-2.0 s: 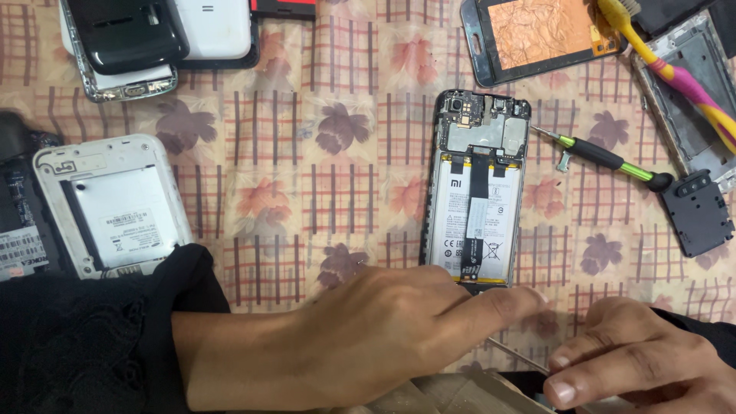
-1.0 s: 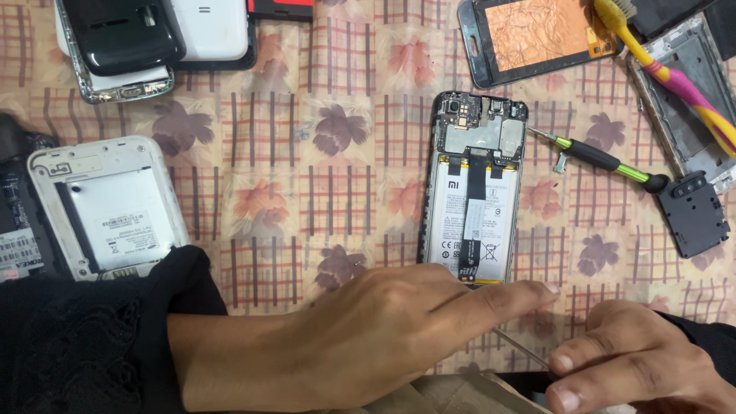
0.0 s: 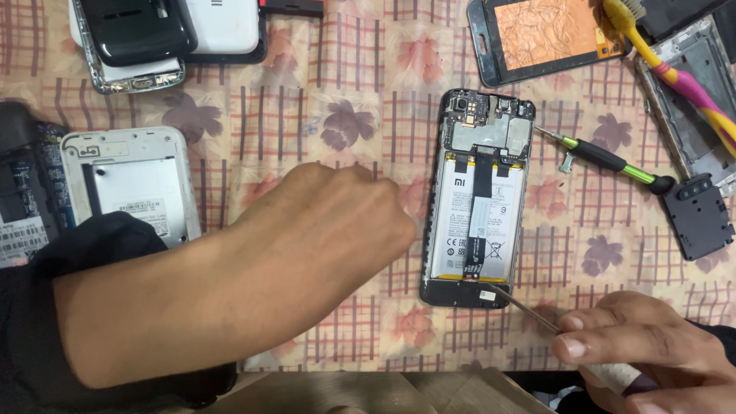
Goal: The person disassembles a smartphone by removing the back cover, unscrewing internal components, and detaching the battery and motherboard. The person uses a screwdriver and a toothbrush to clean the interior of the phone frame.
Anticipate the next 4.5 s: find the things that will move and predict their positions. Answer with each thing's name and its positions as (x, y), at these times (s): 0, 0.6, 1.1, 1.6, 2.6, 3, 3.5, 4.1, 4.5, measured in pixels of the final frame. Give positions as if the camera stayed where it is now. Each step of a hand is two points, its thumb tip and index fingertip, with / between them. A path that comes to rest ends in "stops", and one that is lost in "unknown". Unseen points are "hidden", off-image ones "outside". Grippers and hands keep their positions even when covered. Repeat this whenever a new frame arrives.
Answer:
purple and white screwdriver: (587, 356) (588, 359) (586, 374) (575, 379) (581, 379) (585, 378) (586, 373) (589, 327) (576, 342)
left hand: (312, 244)/(339, 238) (363, 243)/(354, 248) (458, 291)/(477, 279) (465, 293)/(489, 270) (469, 302)/(502, 271) (472, 305)/(505, 270) (479, 296)/(509, 256) (402, 213)/(449, 203) (482, 307)/(487, 295)
right hand: (593, 385)/(636, 377) (589, 385)/(625, 380) outside (621, 408)/(607, 406) (619, 402)/(595, 397) (602, 412)/(590, 406) outside/(629, 412) (618, 357)/(583, 331) (606, 339)/(553, 318)

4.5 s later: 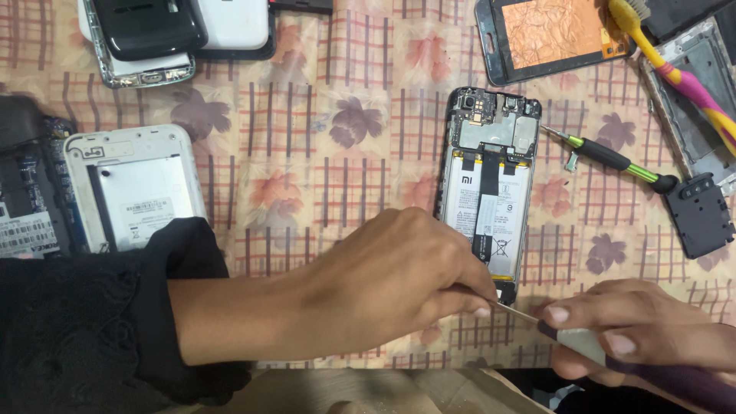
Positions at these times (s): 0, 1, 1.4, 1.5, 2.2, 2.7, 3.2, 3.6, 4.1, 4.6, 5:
purple and white screwdriver: (578, 343) (600, 354) (603, 357) (606, 359) (622, 361) (623, 370) (620, 381) (619, 383) (622, 390) (628, 381) (633, 385)
left hand: (486, 307)/(491, 294) (460, 283)/(479, 286) (480, 278)/(490, 273) (473, 279)/(484, 272) (480, 292)/(495, 290) (482, 301)/(519, 285) (481, 297)/(500, 283) (487, 303)/(507, 284) (490, 303)/(509, 279) (493, 305)/(507, 281) (487, 316)/(512, 276)
right hand: (610, 340)/(556, 319) (594, 370)/(651, 350) (595, 371)/(643, 350) (602, 368)/(663, 346) (664, 354)/(620, 347) (615, 396)/(660, 364) (673, 400)/(663, 381) (675, 391)/(632, 370) (610, 386)/(614, 361) (659, 395)/(675, 381) (681, 374)/(623, 345)

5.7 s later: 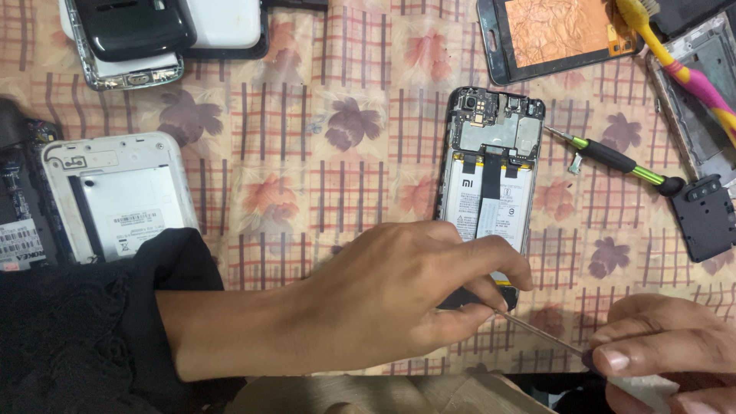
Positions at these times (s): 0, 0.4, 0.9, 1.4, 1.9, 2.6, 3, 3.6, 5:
purple and white screwdriver: (623, 382) (624, 374) (620, 198) (633, 205) stops
green and black screwdriver: (616, 160) (616, 160) (616, 160) (629, 154) (637, 158) (645, 230) (681, 293) (666, 363) (645, 375)
left hand: (495, 320)/(520, 281) (491, 314)/(509, 280) (483, 293)/(503, 266) (478, 292)/(498, 262) (472, 283)/(478, 280) (480, 279)/(495, 273) (479, 286)/(499, 281) (488, 306)/(502, 270) (501, 323)/(529, 264)
right hand: (674, 378)/(618, 357) (668, 376)/(662, 367) (611, 223)/(594, 171) (646, 178)/(645, 146) (649, 182)/(646, 156) (666, 258)/(674, 242) (732, 295)/(725, 277) (721, 381)/outside (707, 412)/(719, 400)

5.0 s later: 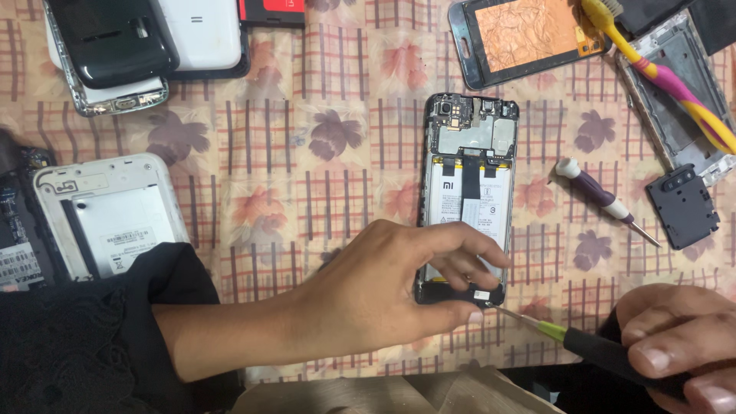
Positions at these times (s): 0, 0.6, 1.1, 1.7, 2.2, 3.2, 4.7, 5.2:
green and black screwdriver: (621, 361) (586, 369) (572, 367) (543, 373) (544, 365) (538, 366) (558, 353) (540, 376)
left hand: (480, 318)/(505, 259) (453, 257)/(473, 236) (450, 257)/(472, 233) (449, 276)/(469, 259) (326, 256)/(341, 255) (444, 298)/(459, 288) (449, 295)/(455, 287) (420, 303)/(459, 273)
right hand: (693, 394)/(701, 382) (588, 381)/(587, 355) (583, 378)/(577, 354) (564, 380)/(555, 355) (550, 384)/(529, 354) (528, 366)/(511, 332) (516, 357)/(531, 314) (550, 387)/(513, 343)

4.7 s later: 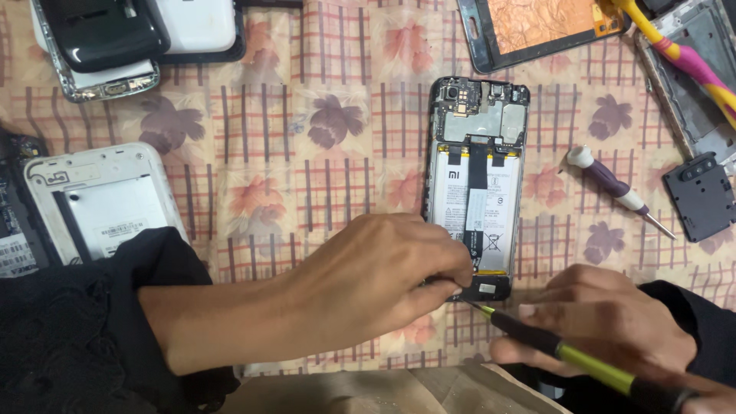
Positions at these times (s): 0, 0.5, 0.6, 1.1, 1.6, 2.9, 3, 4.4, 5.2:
green and black screwdriver: (560, 348) (542, 371) (545, 367) (618, 358) (605, 366) (585, 358) (578, 355) (560, 361) (566, 352)
left hand: (449, 289)/(455, 282) (421, 298)/(460, 268) (419, 276)/(457, 269) (448, 289)/(461, 287) (451, 297)/(469, 295) (454, 297)/(469, 269) (459, 295)/(473, 266) (468, 296)/(475, 266) (457, 282)/(471, 257)
right hand: (517, 352)/(532, 310) (552, 383)/(514, 339) (521, 363)/(497, 316) (550, 329)/(531, 325) (578, 365)/(572, 319) (555, 349)/(563, 314) (549, 346)/(556, 313) (570, 374)/(542, 330) (603, 380)/(522, 329)

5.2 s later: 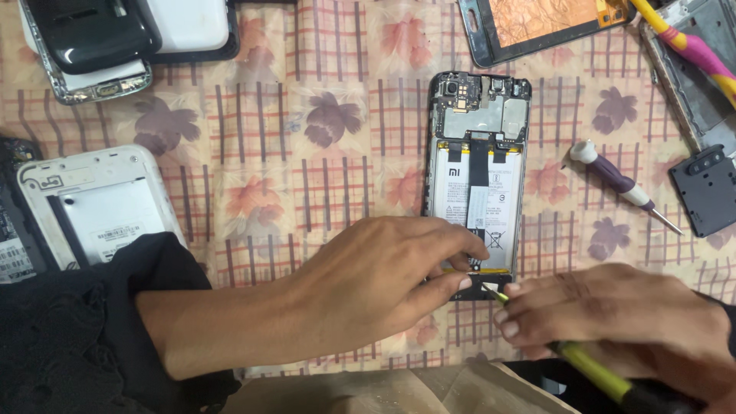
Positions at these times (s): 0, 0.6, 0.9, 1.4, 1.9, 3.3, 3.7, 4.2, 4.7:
green and black screwdriver: (568, 350) (568, 335) (572, 318) (566, 346) (592, 316) (580, 338) (567, 350) (592, 353) (568, 353)
left hand: (458, 281)/(472, 256) (460, 283)/(475, 258) (416, 303)/(426, 284) (422, 304)/(418, 300) (421, 301)/(437, 285) stops
right hand: (606, 378)/(524, 328) (490, 336)/(499, 288) (557, 352)/(577, 288) (651, 385)/(540, 337) (558, 324)/(707, 329) (539, 362)/(604, 366) (535, 363)/(579, 346) (597, 383)/(583, 330) (639, 381)/(580, 319)

